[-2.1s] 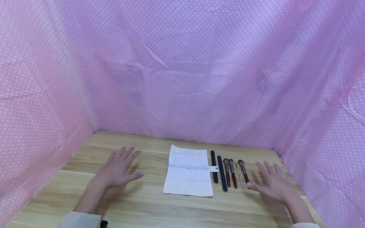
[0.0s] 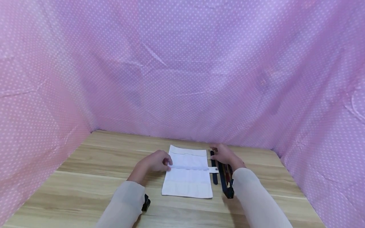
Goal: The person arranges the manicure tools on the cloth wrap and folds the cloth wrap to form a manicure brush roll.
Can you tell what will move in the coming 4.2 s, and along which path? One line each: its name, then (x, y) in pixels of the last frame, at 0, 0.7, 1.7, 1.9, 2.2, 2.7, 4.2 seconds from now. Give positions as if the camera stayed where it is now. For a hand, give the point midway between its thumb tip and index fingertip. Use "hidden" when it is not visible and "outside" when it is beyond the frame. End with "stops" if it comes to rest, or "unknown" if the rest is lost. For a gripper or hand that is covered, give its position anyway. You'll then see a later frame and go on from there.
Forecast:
black nail file: (214, 166) (214, 166) (213, 165) (214, 164) (214, 162) (216, 151) (177, 146)
right hand: (209, 154) (209, 155) (211, 154) (211, 150) (212, 146) (211, 132) (180, 128)

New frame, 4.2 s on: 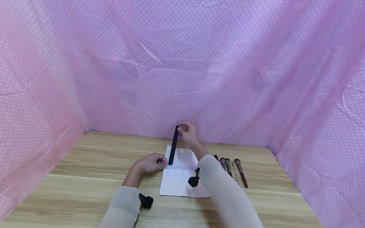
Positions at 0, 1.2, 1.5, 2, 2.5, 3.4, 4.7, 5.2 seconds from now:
black nail file: (174, 146) (172, 153) (171, 154) (171, 158) (170, 158) (169, 164) (168, 173) (168, 173)
left hand: (164, 169) (164, 169) (163, 168) (162, 167) (164, 169) (163, 169) (163, 168) (173, 165)
right hand: (176, 128) (175, 139) (173, 142) (171, 145) (172, 145) (170, 152) (177, 149) (201, 146)

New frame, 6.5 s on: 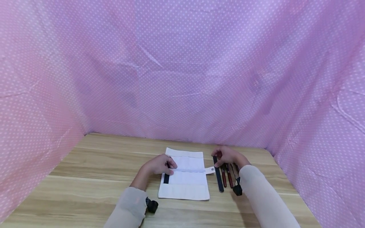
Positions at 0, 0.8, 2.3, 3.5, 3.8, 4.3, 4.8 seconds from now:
black nail file: (218, 174) (218, 172) (189, 148) (179, 155) (178, 158) (177, 163) (177, 167)
right hand: (213, 162) (213, 157) (192, 130) (179, 140) (178, 143) (176, 149) (177, 154)

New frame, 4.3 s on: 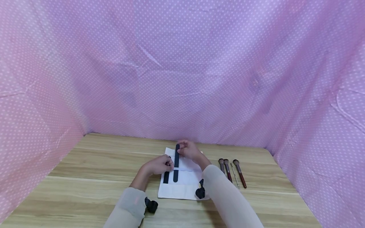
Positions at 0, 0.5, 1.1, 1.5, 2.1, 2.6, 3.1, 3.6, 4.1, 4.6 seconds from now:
black nail file: (177, 163) (177, 166) (176, 172) stops
right hand: (176, 149) (176, 153) (175, 160) (174, 161) (187, 152) (210, 152) (221, 163) (215, 165) (211, 166) (211, 161)

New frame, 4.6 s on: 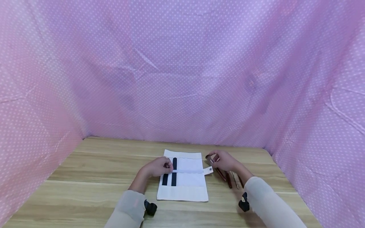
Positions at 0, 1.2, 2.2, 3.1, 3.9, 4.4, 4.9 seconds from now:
red-handled brush: (216, 167) (193, 152) (184, 155) (183, 163) (183, 170) (183, 173) (183, 174)
left hand: (169, 173) (179, 172) stops
right hand: (209, 162) (189, 146) (182, 149) (181, 158) (181, 161) (182, 166) (187, 163)

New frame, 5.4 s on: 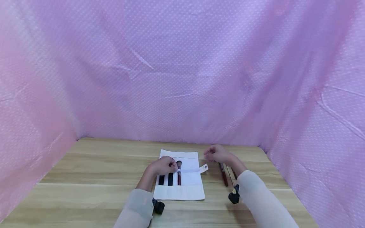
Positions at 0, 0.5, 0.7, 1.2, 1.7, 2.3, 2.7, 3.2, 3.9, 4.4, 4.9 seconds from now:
red-handled brush: (224, 174) (224, 174) (224, 174) (220, 172) (217, 173) (215, 165) (209, 156) (196, 151) (186, 153) (185, 154) (184, 160)
left hand: (174, 172) (174, 172) (174, 172) (174, 173) (174, 173) (177, 170) (183, 171) stops
right hand: (205, 157) (223, 165) (225, 168) (217, 168) (211, 171) (211, 163) (205, 152) (192, 147) (185, 148) (183, 151) (182, 156)

